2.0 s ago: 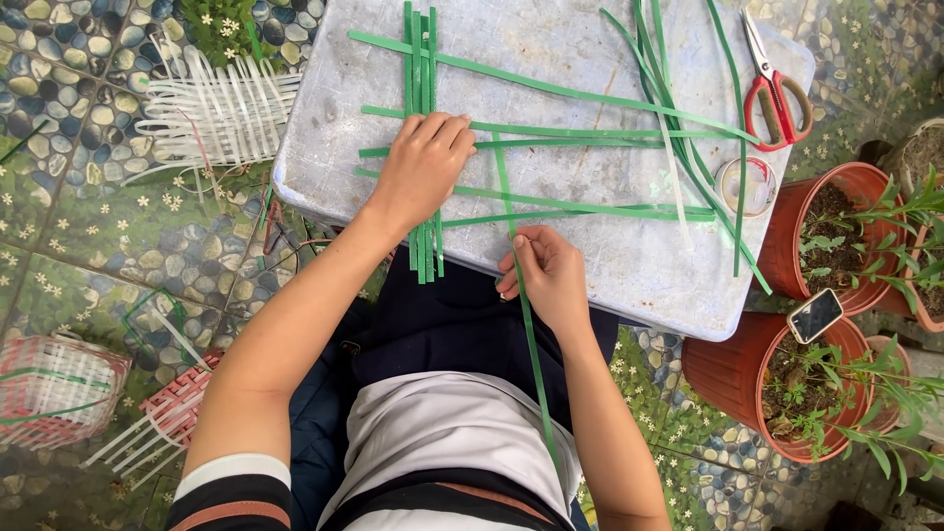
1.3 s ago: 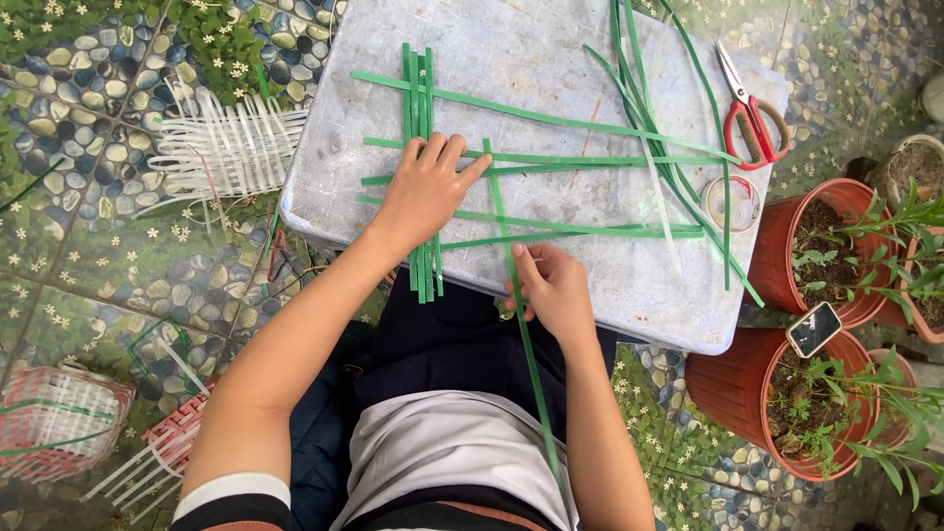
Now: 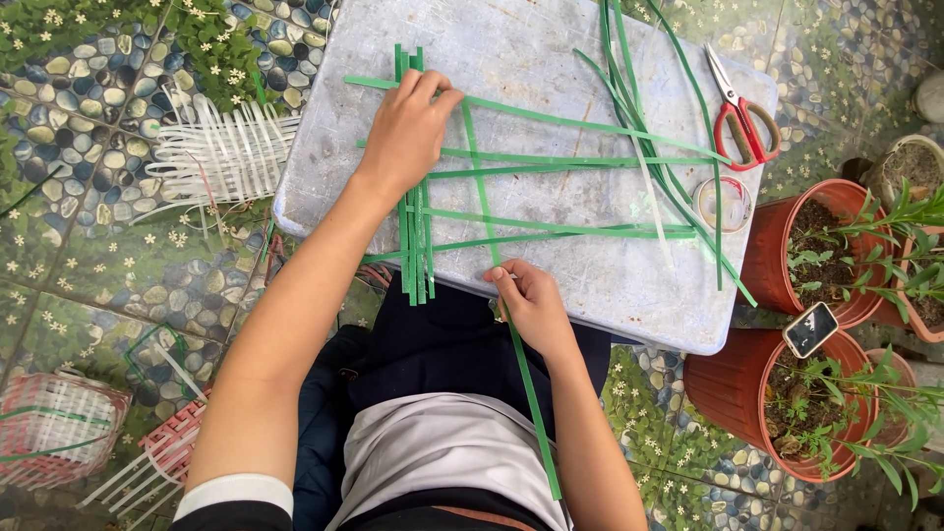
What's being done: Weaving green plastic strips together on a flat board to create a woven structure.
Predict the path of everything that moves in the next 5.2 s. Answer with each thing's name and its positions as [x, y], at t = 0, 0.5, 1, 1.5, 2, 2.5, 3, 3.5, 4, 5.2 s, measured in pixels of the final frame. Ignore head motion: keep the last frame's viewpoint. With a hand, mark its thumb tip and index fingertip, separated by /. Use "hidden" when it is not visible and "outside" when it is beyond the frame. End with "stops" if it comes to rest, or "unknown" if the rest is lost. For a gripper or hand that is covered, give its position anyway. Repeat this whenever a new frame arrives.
long green plastic strip: [506, 299] [505, 298] [497, 279] [497, 277] [450, 232] [443, 206] [441, 200] [440, 202] [443, 201] [447, 188]
left hand: [435, 117]/[460, 98] [443, 103]/[455, 99] [430, 108]/[450, 75] [398, 91]/[407, 39] [399, 94]/[408, 40] [398, 94]/[408, 41] [404, 90]/[415, 46] [418, 100]/[433, 46] [427, 95]/[444, 53] [422, 80]/[437, 67]
right hand: [496, 269]/[485, 284] [496, 265]/[483, 282] [499, 276]/[487, 286] [501, 304]/[491, 307] [457, 278]/[453, 284] [447, 272]/[441, 283] [446, 276]/[438, 286] [444, 274]/[440, 285] [448, 277]/[442, 284] [451, 288]/[446, 295]

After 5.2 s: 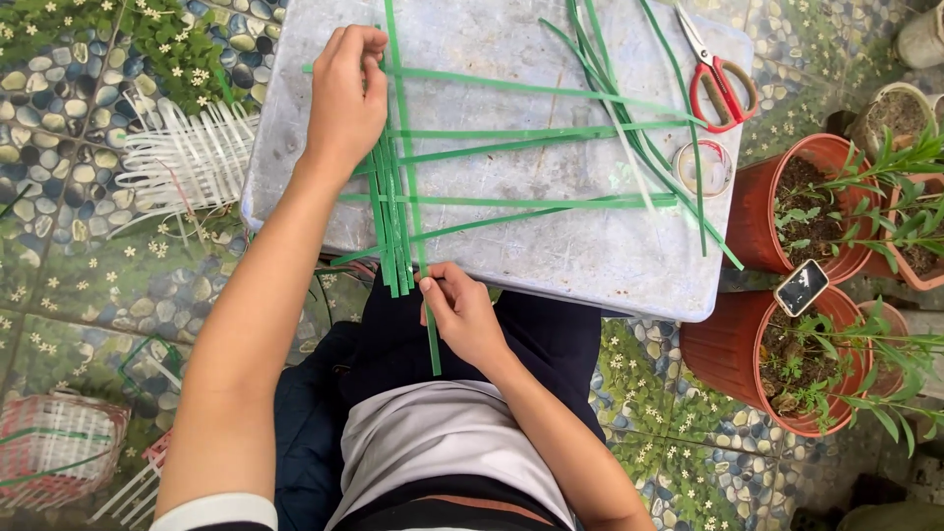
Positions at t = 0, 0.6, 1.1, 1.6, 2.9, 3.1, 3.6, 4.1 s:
long green plastic strip: [411, 180] [384, 164] [386, 167] [380, 164] stops
woven green strip lattice: [419, 152] [405, 141] [400, 142] [400, 143] [398, 144] [397, 146] [399, 140] [405, 139]
left hand: [371, 68]/[386, 53] [378, 168]/[369, 139] [379, 169]/[370, 134] [375, 168]/[370, 135] [367, 141]/[366, 148] [367, 140]/[366, 148] [356, 136]/[360, 141] [361, 144]/[362, 130]
right hand: [423, 282]/[420, 289] [402, 246]/[394, 247] [405, 286]/[401, 300] [396, 277]/[391, 286] [433, 217]/[431, 191] [426, 211]/[421, 185] [433, 211]/[421, 182] [418, 218]/[406, 139]

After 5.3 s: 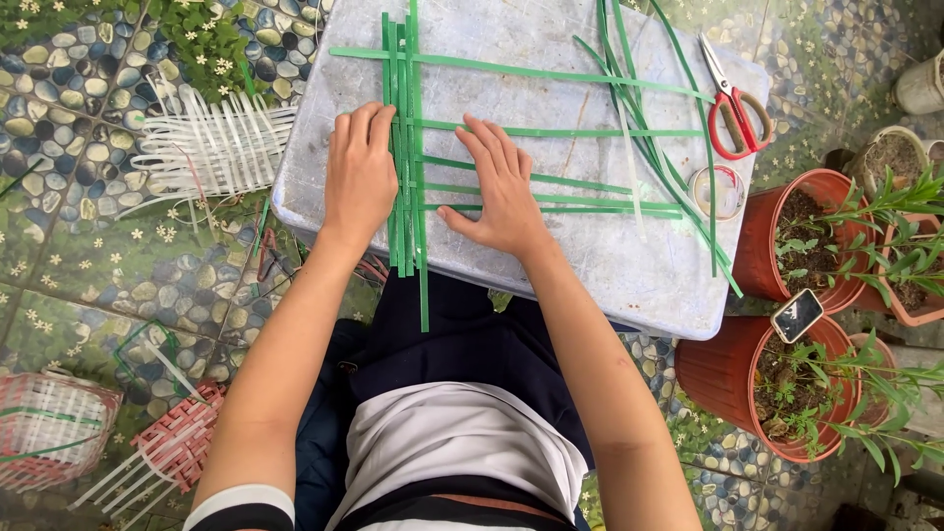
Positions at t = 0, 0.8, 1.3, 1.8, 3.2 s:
right hand: [436, 209]/[456, 131] [436, 210]/[458, 128] [433, 205]/[451, 140] [434, 205]/[446, 160] [449, 185]/[447, 161]

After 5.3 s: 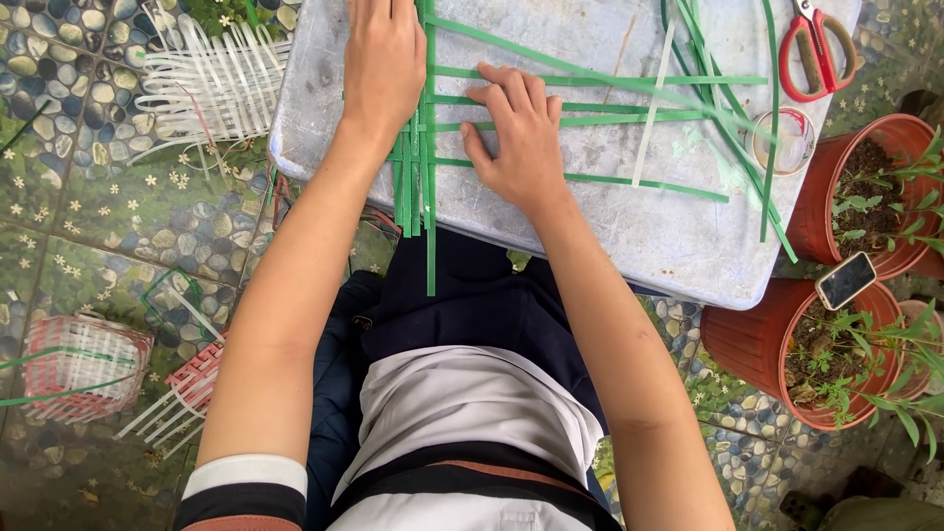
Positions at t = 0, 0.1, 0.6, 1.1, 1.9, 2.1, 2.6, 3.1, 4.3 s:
right hand: [468, 126]/[472, 100] [469, 127]/[472, 101] [468, 126]/[471, 101] [468, 126]/[471, 100] [445, 146]/[464, 96] [434, 161]/[459, 96] [439, 159]/[463, 96] [435, 156]/[464, 95] [434, 148]/[457, 94]

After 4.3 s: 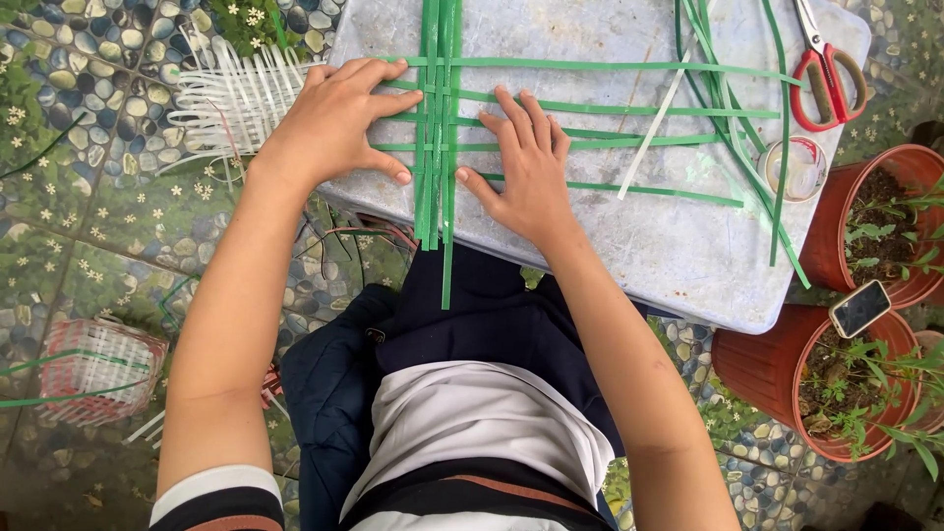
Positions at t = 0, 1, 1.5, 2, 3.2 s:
woven green strip lattice: [465, 119] [466, 119] [471, 99] stops
white plastic strip: [659, 115] [659, 115] [660, 104] [651, 113] [776, 144]
left hand: [401, 183]/[417, 95] [412, 185]/[421, 91] [405, 159]/[416, 80] stops
right hand: [457, 170]/[479, 120] [448, 170]/[458, 113] [643, 102]/[668, 112] [630, 142]/[661, 131] [794, 125]/[795, 131]

